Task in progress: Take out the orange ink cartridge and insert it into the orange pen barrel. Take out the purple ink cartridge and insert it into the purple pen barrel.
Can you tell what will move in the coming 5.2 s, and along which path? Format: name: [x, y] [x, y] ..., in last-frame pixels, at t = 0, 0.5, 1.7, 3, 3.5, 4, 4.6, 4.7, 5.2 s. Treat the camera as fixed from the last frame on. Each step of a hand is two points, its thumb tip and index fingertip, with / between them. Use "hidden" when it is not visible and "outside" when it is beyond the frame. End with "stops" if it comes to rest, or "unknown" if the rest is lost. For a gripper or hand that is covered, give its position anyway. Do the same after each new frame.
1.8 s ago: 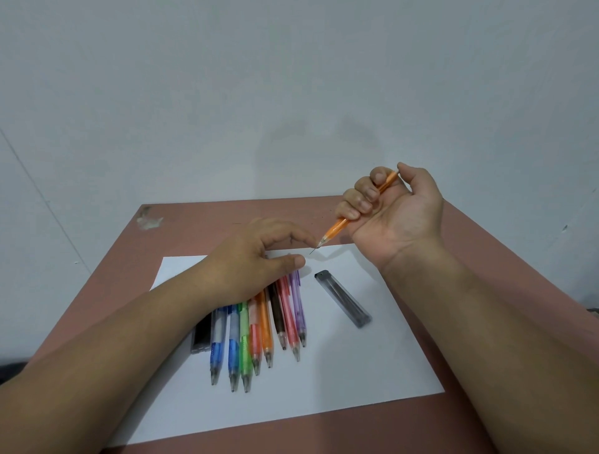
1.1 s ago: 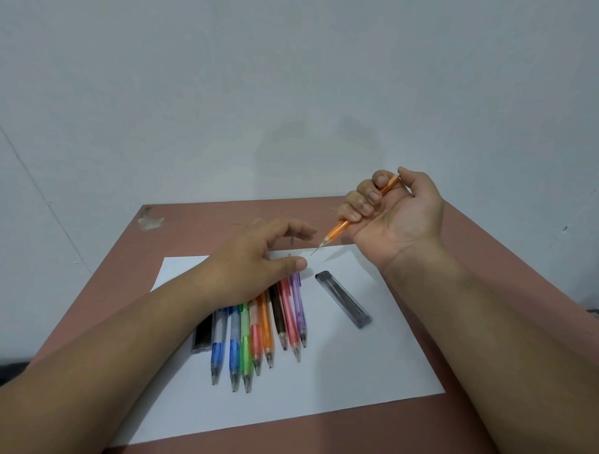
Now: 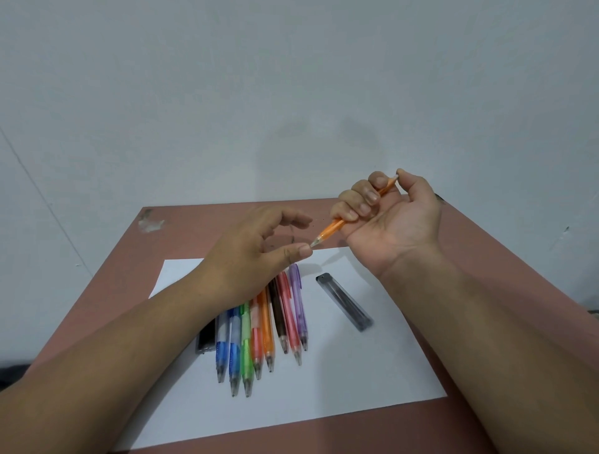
orange mechanical pencil: [356, 211] [329, 200] [458, 267] hidden [433, 256] stops
purple mechanical pencil: [299, 306] [299, 306] [299, 306] [299, 309] [292, 245] [254, 226] [253, 228] stops
small clear pencil cap: [293, 267] [293, 267] [293, 267] hidden hidden [289, 222] [328, 236] [326, 245] [324, 254]
left hand: [312, 244]/[315, 219] [312, 244]/[306, 217] [451, 302]/[434, 276] [270, 235]/[260, 254] [238, 202]/[259, 214] [242, 226]/[248, 222] [240, 229]/[246, 227] [239, 228]/[246, 230] [243, 232]/[247, 233]
right hand: [389, 172]/[380, 187] [328, 183]/[315, 178] [450, 267]/[463, 299] [310, 282]/[305, 275] [323, 220]/[316, 224] [289, 230]/[284, 217] [335, 238]/[323, 232] [333, 248]/[320, 244] [330, 254]/[318, 250]

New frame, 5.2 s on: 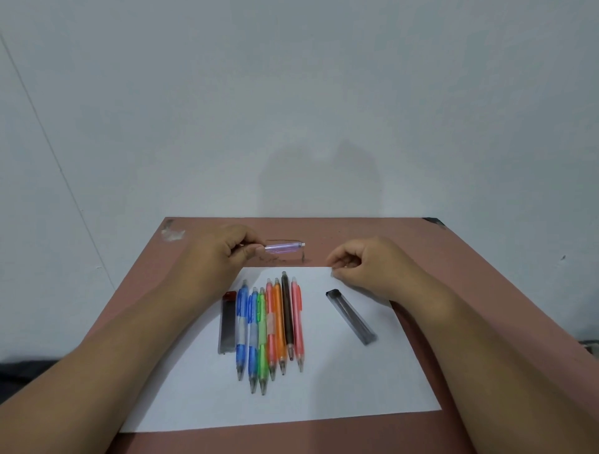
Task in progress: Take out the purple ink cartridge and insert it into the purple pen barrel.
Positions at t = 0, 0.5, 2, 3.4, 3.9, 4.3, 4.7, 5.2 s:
purple mechanical pencil: [272, 248] [277, 251] [305, 262] hidden [311, 264] stops
clear lead case with black lid: [351, 316] [351, 316] [351, 316] [313, 276] [319, 252] [319, 247] stops
left hand: [261, 247]/[265, 248] [265, 249]/[270, 248] [277, 257]/[276, 242] [290, 258]/[300, 247] [277, 243]/[287, 239] [286, 256]/[297, 253] [285, 255]/[296, 253] [281, 249]/[293, 247]
right hand: [338, 271]/[327, 267] [327, 251]/[322, 247] [347, 258]/[343, 263] [305, 278]/[306, 264] [319, 259]/[297, 240] [332, 247]/[304, 239] [333, 246]/[300, 219] [333, 246]/[304, 231]

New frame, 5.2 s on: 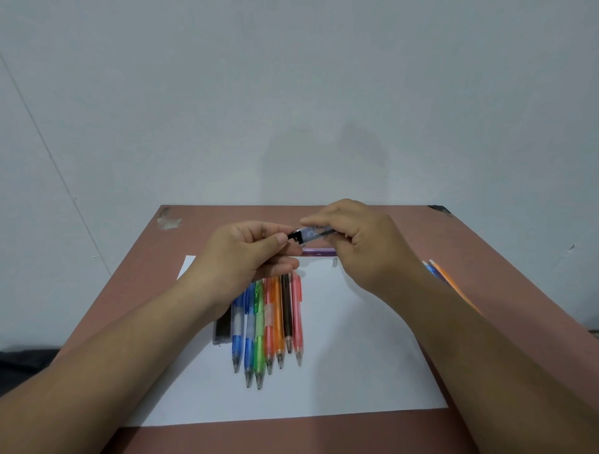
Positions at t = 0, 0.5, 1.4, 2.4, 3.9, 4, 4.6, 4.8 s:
clear lead case with black lid: [322, 231] [328, 226] [328, 225] [357, 201] [336, 302] stops
thin pencil lead: hidden hidden hidden [267, 241] hidden hidden [330, 216] [341, 211]
left hand: [280, 237]/[293, 235] [287, 241]/[292, 239] [284, 241]/[287, 244] [260, 225]/[262, 234] [277, 241]/[277, 246] [284, 246]/[286, 247] [290, 229]/[287, 238] [294, 228]/[291, 230]
right hand: [334, 234]/[304, 218] [339, 230]/[312, 212] [338, 229]/[311, 211] [345, 200]/[355, 187] [316, 246]/[312, 237] [313, 244]/[307, 233] [339, 222]/[334, 222] [346, 216]/[341, 217]

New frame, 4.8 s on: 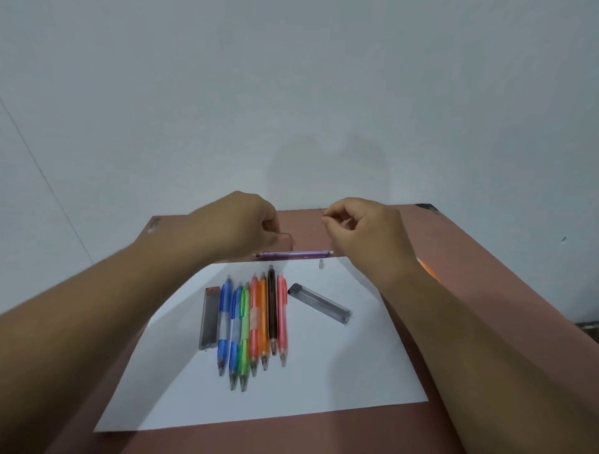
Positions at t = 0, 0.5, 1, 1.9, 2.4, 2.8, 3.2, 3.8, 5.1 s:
purple mechanical pencil: [292, 255] [290, 237] [265, 229] [267, 229] [266, 230] [268, 229] [267, 229] [268, 229] [267, 219]
thin pencil lead: [323, 213] [326, 202] [316, 189] [286, 210] [278, 219] [279, 217] [284, 211] [283, 216] [275, 191]
left hand: [279, 232]/[276, 234] [276, 236]/[278, 232] [266, 232]/[266, 224] [271, 237]/[273, 228] [270, 237]/[271, 229] [269, 235]/[270, 229] [272, 236]/[275, 225] [272, 235]/[277, 229] [272, 234]/[274, 224]
right hand: [328, 218]/[323, 219] [332, 210]/[327, 211] [309, 201]/[308, 197] [293, 214]/[289, 207] [289, 221]/[281, 213] [290, 219]/[284, 211] [292, 216]/[286, 209] [294, 221]/[289, 213] [325, 230]/[324, 234]

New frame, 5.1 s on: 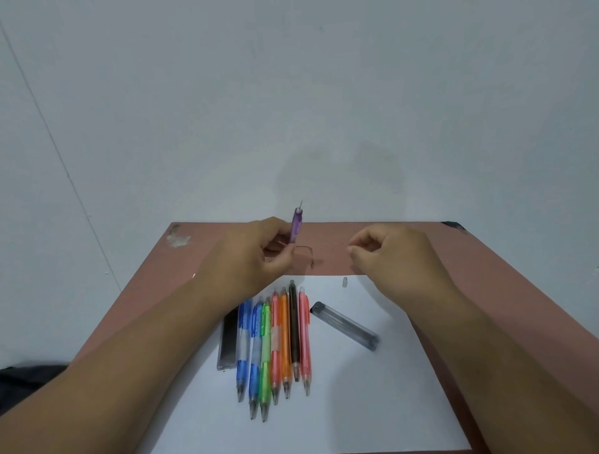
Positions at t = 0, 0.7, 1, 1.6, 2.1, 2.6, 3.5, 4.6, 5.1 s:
purple mechanical pencil: [294, 233] [294, 233] [293, 234] [300, 241] [305, 241] [310, 243] [389, 244] stops
small clear pencil cap: [344, 282] [344, 282] [345, 282] [349, 211] [343, 221] [344, 224] [436, 214] [437, 213] [441, 211]
left hand: [296, 248]/[298, 238] [294, 249]/[292, 238] [292, 249]/[289, 240] [296, 252]/[298, 237] [297, 252]/[300, 239] [303, 254]/[305, 242] [312, 242]/[315, 254] [329, 280]/[344, 257] [329, 283]/[343, 260]
right hand: [351, 246]/[350, 250] [354, 285]/[342, 274] [346, 283]/[338, 279] [354, 216]/[353, 206] [344, 225]/[342, 210] [344, 222]/[340, 214] [427, 210]/[421, 225] [431, 209]/[422, 227] [432, 208]/[424, 225]

